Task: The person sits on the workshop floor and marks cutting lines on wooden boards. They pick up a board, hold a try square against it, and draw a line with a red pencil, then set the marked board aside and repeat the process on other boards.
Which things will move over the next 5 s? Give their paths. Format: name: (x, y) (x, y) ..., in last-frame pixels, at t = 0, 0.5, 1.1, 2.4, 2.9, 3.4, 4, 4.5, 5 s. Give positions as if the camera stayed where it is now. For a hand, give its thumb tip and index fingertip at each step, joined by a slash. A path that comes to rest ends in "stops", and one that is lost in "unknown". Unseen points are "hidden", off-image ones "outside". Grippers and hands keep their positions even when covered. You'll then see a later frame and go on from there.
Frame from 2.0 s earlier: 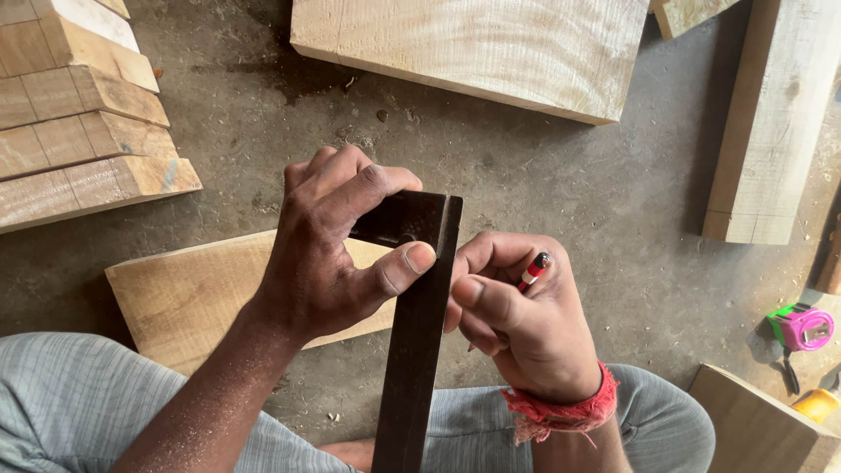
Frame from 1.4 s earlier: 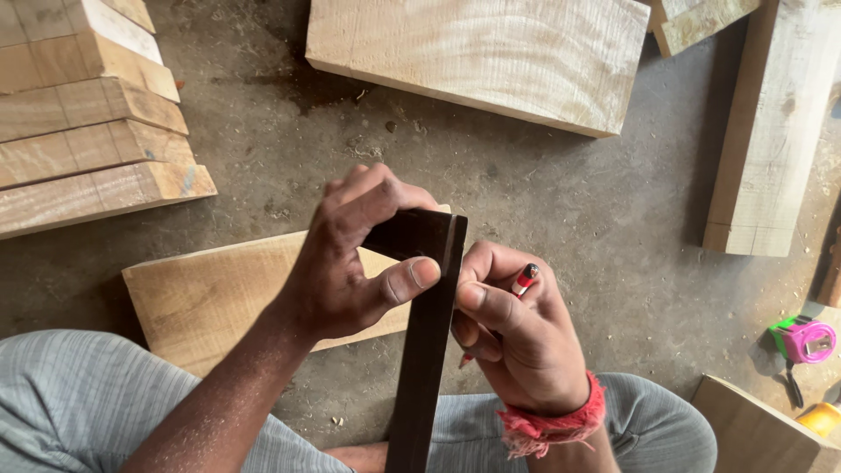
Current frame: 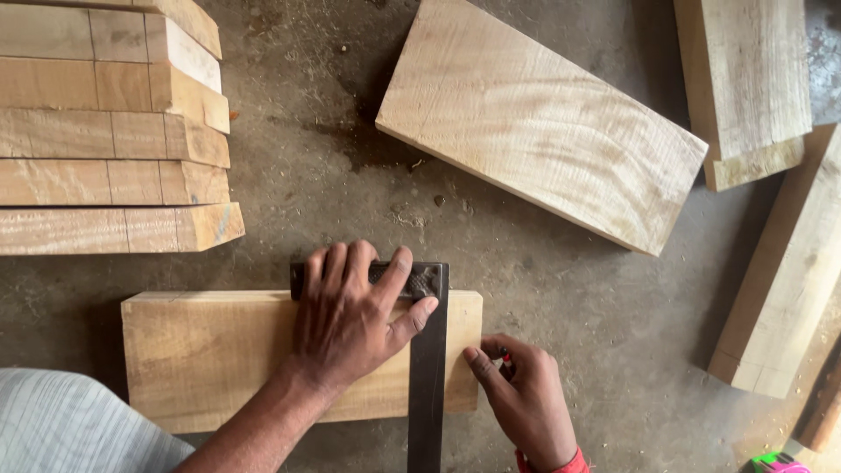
black metal try square: (427, 357) (428, 354) (427, 364) (424, 348) (390, 376) (83, 419) (369, 301) (377, 292) (363, 330)
red pencil: (506, 361) (505, 361) (488, 326) outside (415, 464) hidden hidden (508, 380) (508, 389)
flat light wooden board: (296, 359) (296, 358) (297, 363) (297, 363) (297, 363) (321, 345) (439, 360) (451, 355) (446, 364)
left hand: (434, 308)/(401, 254) (435, 308)/(402, 256) (437, 303)/(400, 250) (432, 284)/(397, 242) (382, 400)/(337, 327) (382, 407)/(304, 265) (513, 307)/(494, 253) (518, 293)/(505, 262) (521, 324)/(486, 281)
right hand: (469, 351)/(473, 354) (473, 350)/(474, 351) (492, 348)/(489, 326) outside/(480, 457) (384, 472)/(407, 412) (341, 404)/(363, 281) (462, 430)/(505, 324) (460, 430)/(524, 324) (469, 440)/(526, 337)

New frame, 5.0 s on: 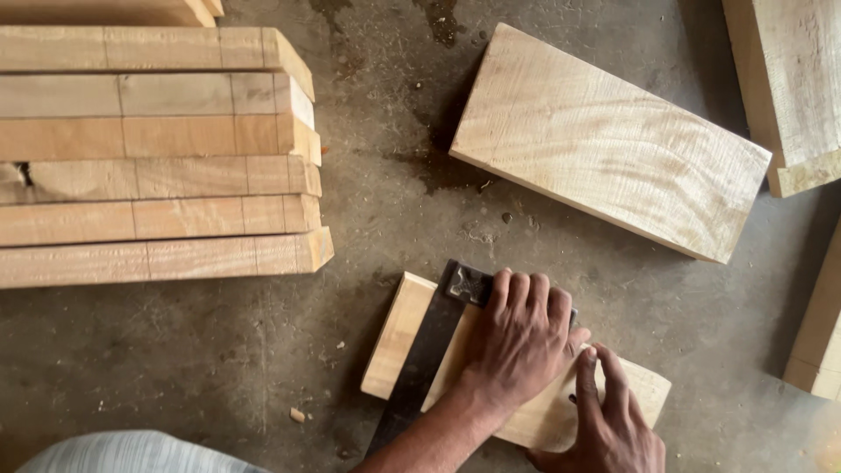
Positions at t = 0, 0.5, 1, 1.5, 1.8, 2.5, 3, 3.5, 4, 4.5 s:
black metal try square: (430, 342) (433, 347) (433, 349) (436, 345) (442, 334) (428, 349) (426, 351) (441, 319) outside outside
red pencil: (574, 399) (575, 405) (576, 407) (576, 403) (535, 385) (417, 333) (403, 351) hidden hidden hidden
flat light wooden board: (513, 374) (513, 378) (514, 377) (514, 377) (523, 390) (523, 390) (523, 390) (523, 390) (523, 390) (509, 362)
left hand: (586, 334)/(548, 292) (592, 349)/(555, 299) (591, 347)/(556, 299) (590, 342)/(554, 296) (594, 331)/(562, 293) (594, 307)/(567, 270) (583, 309)/(555, 273) (612, 326)/(584, 294) outside (477, 405)/(550, 327)
right hand: (536, 451)/(590, 347) (524, 445)/(594, 357) (525, 456)/(593, 355) (535, 454)/(591, 352) (686, 354)/(654, 349) (414, 313)/(418, 308) (404, 331)/(414, 324) (677, 249)/(656, 254) outside outside

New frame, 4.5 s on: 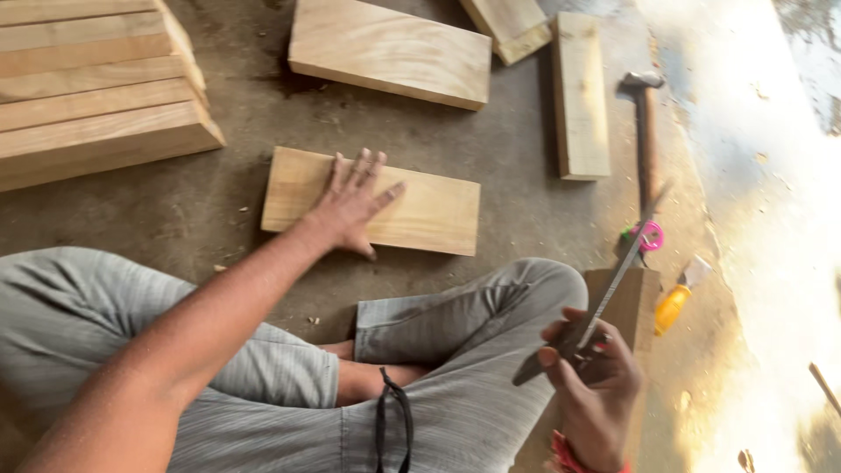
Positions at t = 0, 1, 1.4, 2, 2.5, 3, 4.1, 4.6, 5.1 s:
black metal try square: (598, 305) (557, 267) (465, 291) (369, 212) (353, 204) stops
red pencil: hidden hidden (471, 332) (460, 225) (433, 206) (406, 187) stops
flat light wooden board: (373, 202) (338, 206) (336, 193) (330, 210) (246, 180) stops
left hand: (372, 262)/(403, 184) (326, 203)/(336, 197) (390, 264)/(402, 210) (357, 123)/(315, 126) (355, 155)/(339, 111) (357, 168)/(326, 138) (360, 166)/(326, 125) stops
right hand: (549, 351)/(571, 314) (499, 334)/(553, 272) (414, 315)/(455, 278) (431, 242)/(438, 207) (379, 195)/(382, 168) stops

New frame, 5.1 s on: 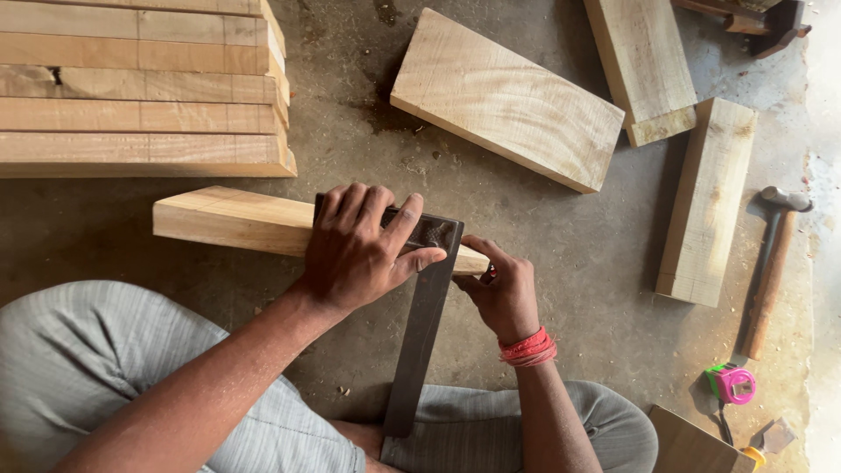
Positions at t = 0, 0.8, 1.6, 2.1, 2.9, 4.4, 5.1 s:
black metal try square: (428, 302) (426, 302) (425, 300) (422, 279) (308, 130) (407, 270) (408, 271)
red pencil: (489, 273) (466, 315) (458, 360) (445, 320) hidden (601, 354) (602, 352)
flat light wooden board: (307, 230) (304, 231) (303, 228) (323, 220) (353, 226) (487, 278) (485, 277)
left hand: (443, 261)/(411, 199) (440, 258)/(407, 195) (440, 255)/(408, 191) (426, 201)/(375, 142) (516, 161)/(507, 119) (542, 269)/(503, 253) (539, 268)/(503, 255)
right hand: (452, 275)/(458, 239) (450, 307)/(466, 269) (436, 335)/(448, 300) (429, 303)/(412, 322) (454, 262)/(469, 248) (565, 342)/(586, 311) (566, 343)/(586, 310)

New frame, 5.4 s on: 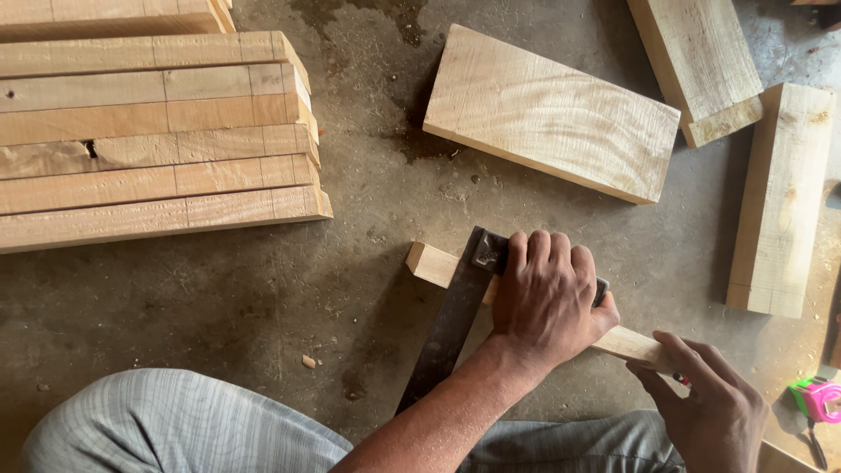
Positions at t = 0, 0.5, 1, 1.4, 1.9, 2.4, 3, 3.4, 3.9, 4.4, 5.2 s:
black metal try square: (459, 302) (459, 301) (455, 312) (458, 300) (461, 295) (666, 437) (653, 309) (483, 273) (488, 272) (503, 277) (498, 278)
red pencil: (681, 378) (578, 317) (454, 243) (496, 182) (609, 121) (559, 233) (524, 312) (509, 347) (506, 350) stops
flat light wooden board: (545, 310) (554, 309) (545, 308) (547, 308) (553, 313) (563, 286) (484, 232) (418, 276) (415, 303) (417, 308) (409, 298)
left hand: (604, 292)/(563, 278) (603, 289)/(562, 275) (621, 296)/(574, 254) (605, 289)/(564, 270) (604, 288)/(570, 267) outside (466, 289)/(509, 209) (405, 337)/(440, 249) (449, 392)/(500, 296) (466, 388)/(524, 308) (447, 376)/(508, 300)
right hand: (634, 367)/(657, 334) (679, 357)/(688, 345) (451, 241)/(452, 255) (470, 184)/(476, 200) (579, 128)/(579, 142) outside (629, 408)/(628, 392) (492, 327)/(486, 336) (493, 329)/(484, 337) (501, 330)/(494, 337) (500, 334)/(493, 336)

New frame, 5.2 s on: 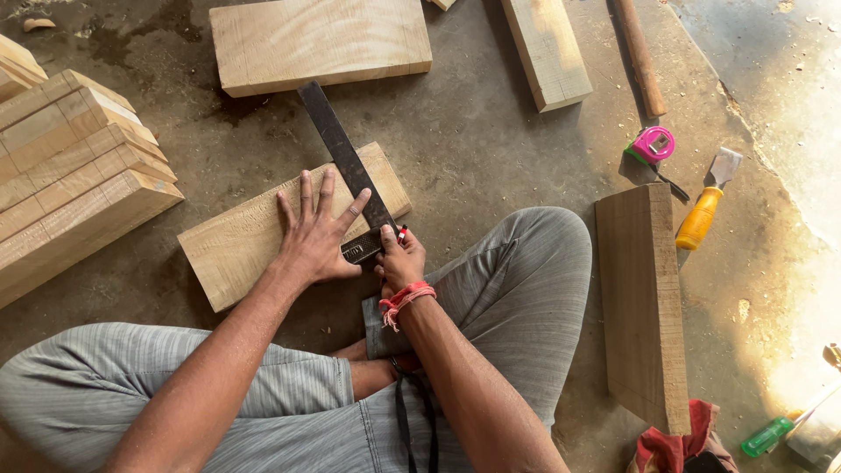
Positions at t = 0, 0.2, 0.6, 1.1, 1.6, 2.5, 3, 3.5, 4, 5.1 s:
black metal try square: (355, 177) (354, 176) (355, 174) (356, 175) (354, 175) (356, 177) (425, 162) (416, 114) (392, 142) (342, 182)
red pencil: (401, 235) (401, 235) (412, 181) (380, 172) (371, 155) (435, 175) (471, 187) (491, 177) (456, 189) hidden
flat light wooden board: (294, 226) (294, 227) (297, 226) (295, 229) (297, 233) (292, 228) (298, 219) (287, 206) (352, 184) (381, 199)
left hand: (360, 274)/(370, 190) (360, 274)/(369, 191) (362, 277)/(369, 191) (366, 282)/(371, 193) (364, 283)/(371, 193) (362, 280)/(366, 194) (335, 267)/(321, 174) (338, 219)/(267, 154) (383, 227)/(409, 165) (351, 214)/(357, 229)
right hand: (385, 222)/(381, 226) (384, 220)/(380, 227) (414, 158)/(404, 164) (377, 178)/(367, 169) (362, 153)/(354, 145) (443, 198)/(430, 211) (450, 186)/(445, 197) (469, 166)/(464, 179) (426, 179)/(434, 183) (394, 215)/(384, 160)

